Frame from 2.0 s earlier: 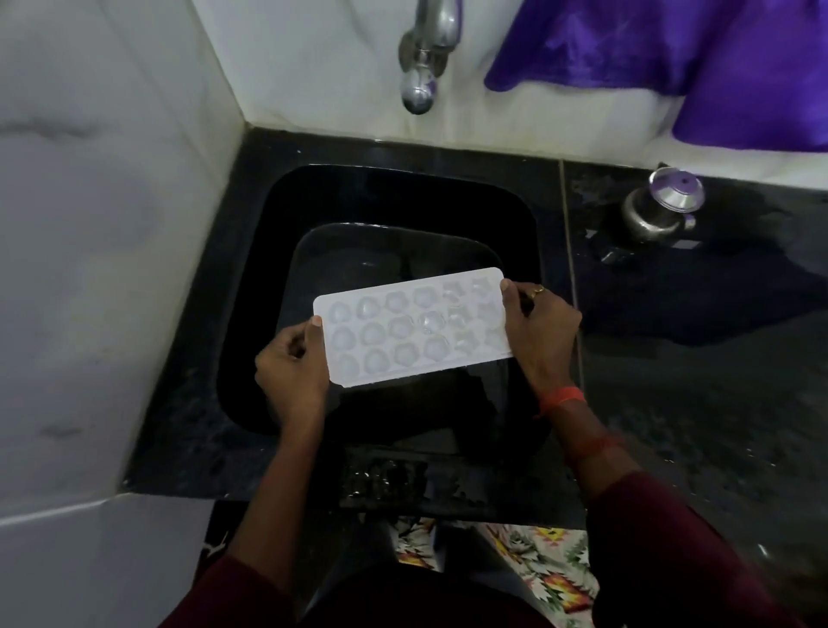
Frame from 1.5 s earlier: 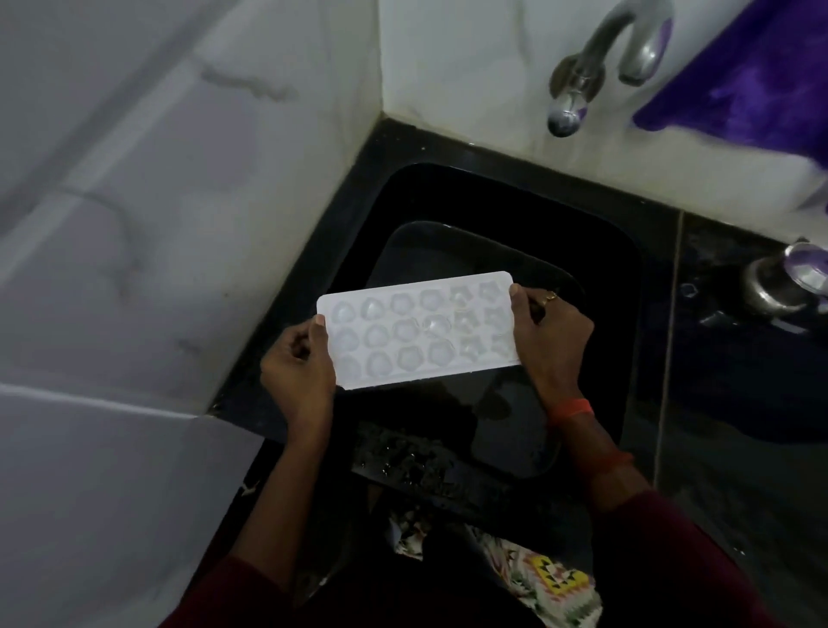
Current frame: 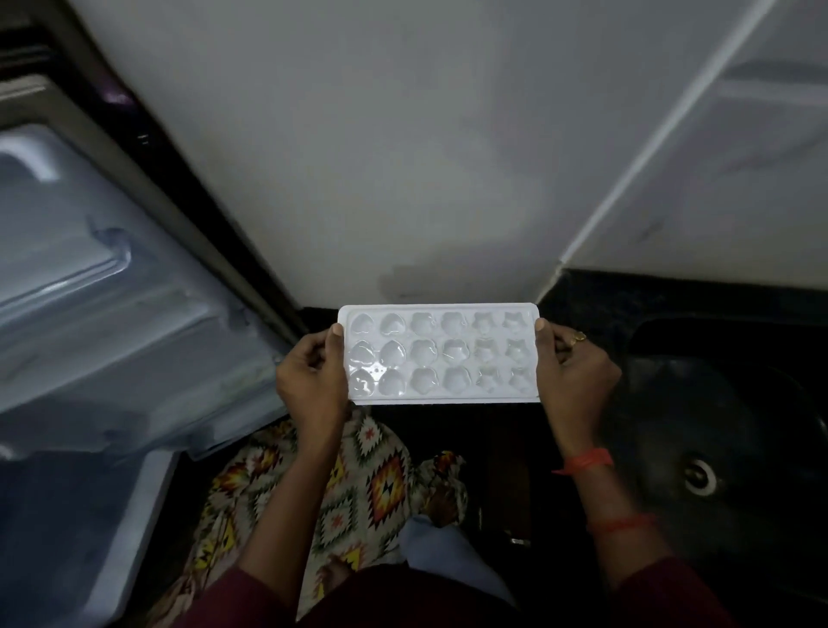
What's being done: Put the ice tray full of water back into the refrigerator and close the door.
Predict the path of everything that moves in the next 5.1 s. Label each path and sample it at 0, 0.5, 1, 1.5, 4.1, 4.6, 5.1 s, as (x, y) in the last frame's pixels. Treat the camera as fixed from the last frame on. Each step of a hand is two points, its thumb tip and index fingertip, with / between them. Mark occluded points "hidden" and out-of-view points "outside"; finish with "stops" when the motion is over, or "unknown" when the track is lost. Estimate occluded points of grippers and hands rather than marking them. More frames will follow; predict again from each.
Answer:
white plastic ice tray: (440, 354) (287, 401) (126, 483) outside hidden hidden outside
left hand: (333, 327)/(343, 335) (94, 447)/(118, 449) outside outside unknown
right hand: (544, 323)/(541, 326) (330, 350)/(334, 358) (82, 436)/(88, 428) outside unknown

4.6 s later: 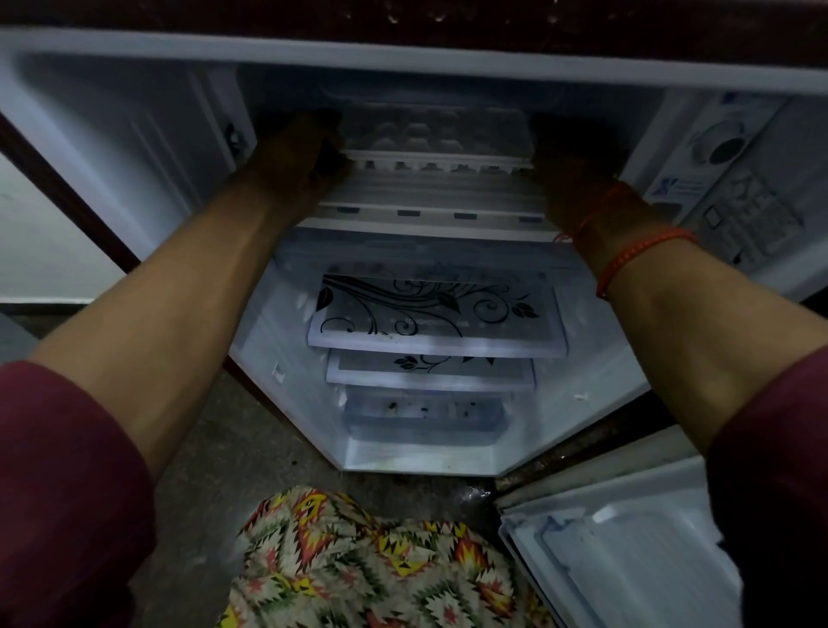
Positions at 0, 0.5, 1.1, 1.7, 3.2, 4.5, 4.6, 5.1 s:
maroon refrigerator door: (615, 537) (615, 537) (615, 537) (615, 537) outside outside outside outside

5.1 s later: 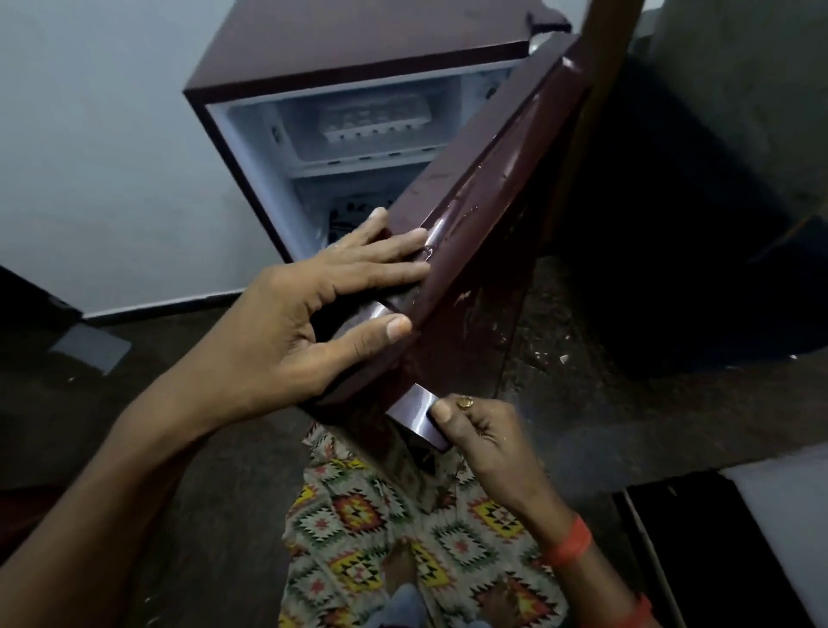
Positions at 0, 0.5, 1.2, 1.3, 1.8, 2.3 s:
maroon refrigerator door: (459, 272) (384, 229) (365, 190) stops
left hand: (405, 324)/(423, 261) (235, 231)/(244, 186) (203, 142)/(214, 114) (203, 133)/(215, 106) (207, 107)/(223, 86) (262, 165)/(250, 126)
right hand: (434, 393)/(443, 445) (284, 315)/(307, 354) (229, 226)/(258, 265) (228, 218)/(253, 259) (220, 187)/(248, 229) (301, 238)/(313, 242)

